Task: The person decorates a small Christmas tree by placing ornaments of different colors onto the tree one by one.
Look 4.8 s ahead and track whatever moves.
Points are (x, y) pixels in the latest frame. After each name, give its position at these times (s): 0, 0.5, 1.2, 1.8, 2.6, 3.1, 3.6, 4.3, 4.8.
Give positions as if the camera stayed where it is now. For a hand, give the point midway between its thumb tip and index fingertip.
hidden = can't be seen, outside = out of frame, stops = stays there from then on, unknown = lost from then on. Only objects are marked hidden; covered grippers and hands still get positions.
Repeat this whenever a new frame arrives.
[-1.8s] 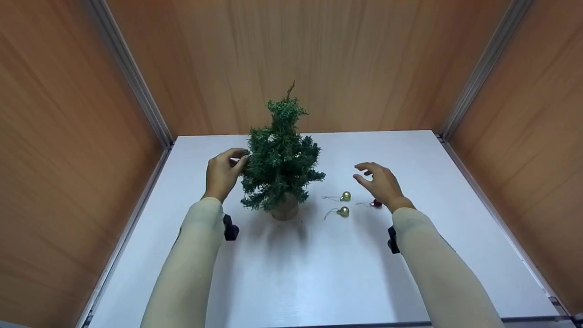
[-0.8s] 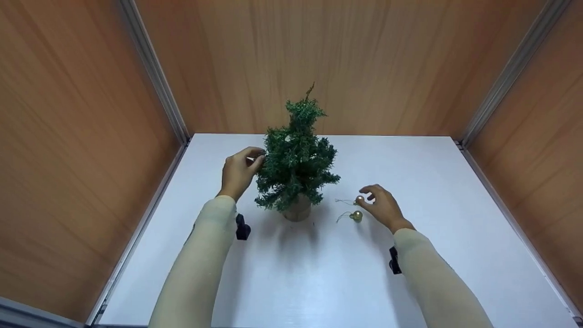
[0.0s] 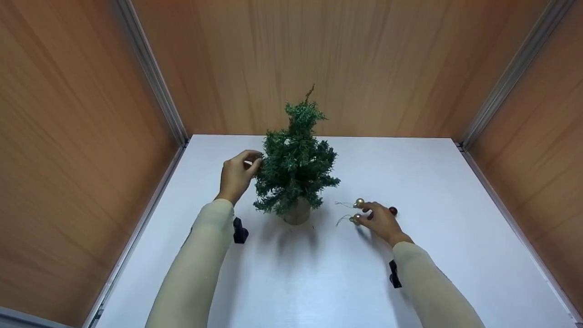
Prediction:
small gold ball ornament: (357, 219) (357, 219) (357, 218) (357, 217) (362, 216) (363, 216) (364, 216) (367, 212) (367, 208)

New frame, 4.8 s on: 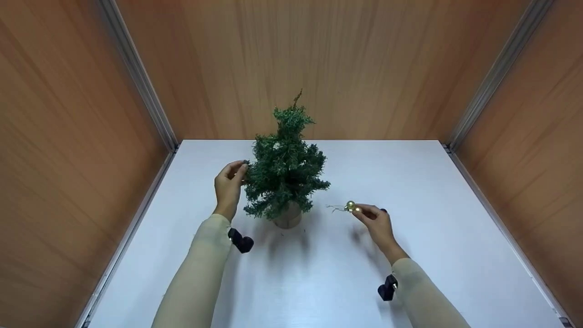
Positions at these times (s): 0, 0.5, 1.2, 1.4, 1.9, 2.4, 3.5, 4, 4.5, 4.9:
small gold ball ornament: (357, 210) (355, 208) (351, 206) (350, 206) (350, 204) (348, 202) (340, 204) (336, 204) (331, 205) (326, 205)
right hand: (350, 209) (347, 208) (342, 205) (342, 205) (342, 203) (340, 201) (331, 204) (328, 204) (322, 204) (317, 204)

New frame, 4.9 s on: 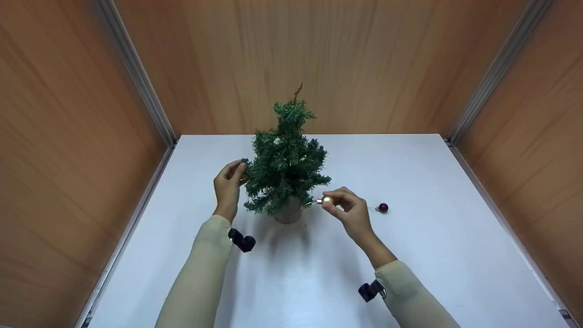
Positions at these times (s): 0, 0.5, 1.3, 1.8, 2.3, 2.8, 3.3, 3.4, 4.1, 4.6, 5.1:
small gold ball ornament: (327, 200) (323, 202) (320, 201) (319, 200) (316, 200) (315, 200) (315, 199) (315, 198) (312, 197) stops
left hand: (239, 162) (240, 160) (243, 157) (242, 154) (241, 152) (245, 157) (254, 171) (256, 174) (269, 193) (281, 203) (280, 201)
right hand: (319, 200) (315, 202) (313, 201) (311, 199) (308, 199) (308, 199) (306, 198) stops

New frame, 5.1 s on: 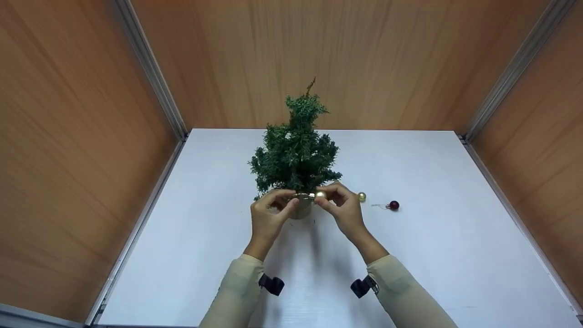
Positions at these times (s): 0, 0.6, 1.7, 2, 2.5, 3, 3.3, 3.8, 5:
small gold ball ornament: (321, 196) (320, 196) (316, 203) (313, 206) (311, 210) (308, 214) (304, 215) (305, 222) (306, 217)
left hand: (291, 196) (293, 195) (289, 192) (291, 193) (291, 193) (297, 194) (298, 196) (302, 203) (299, 203)
right hand: (312, 194) (313, 195) (307, 202) (305, 205) (304, 211) (301, 215) (300, 215) (300, 209) (303, 205)

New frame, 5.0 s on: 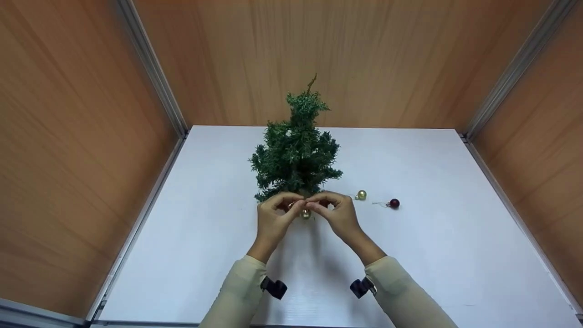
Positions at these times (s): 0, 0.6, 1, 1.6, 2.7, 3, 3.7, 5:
small gold ball ornament: (306, 214) (306, 215) (304, 213) (300, 207) (298, 194) stops
left hand: (299, 200) (299, 200) (298, 200) (293, 190) (285, 176) (285, 174) (286, 175) (283, 180)
right hand: (303, 203) (302, 199) (301, 197) (298, 192) (294, 177) (295, 175) unknown

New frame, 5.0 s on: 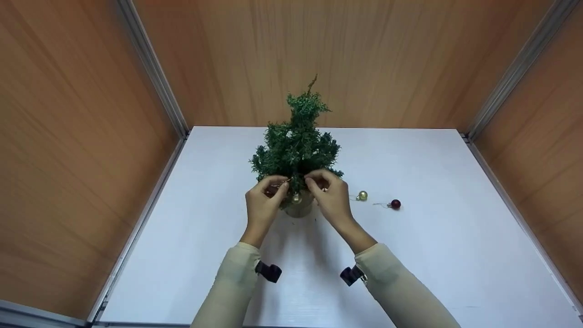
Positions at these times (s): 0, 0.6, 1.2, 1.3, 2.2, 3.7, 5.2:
left hand: (283, 181) (271, 186) (259, 193) (258, 193) (260, 197) (259, 196) (264, 199)
right hand: (302, 179) (318, 176) (341, 175) (345, 175) (377, 180) (393, 201) (391, 201)

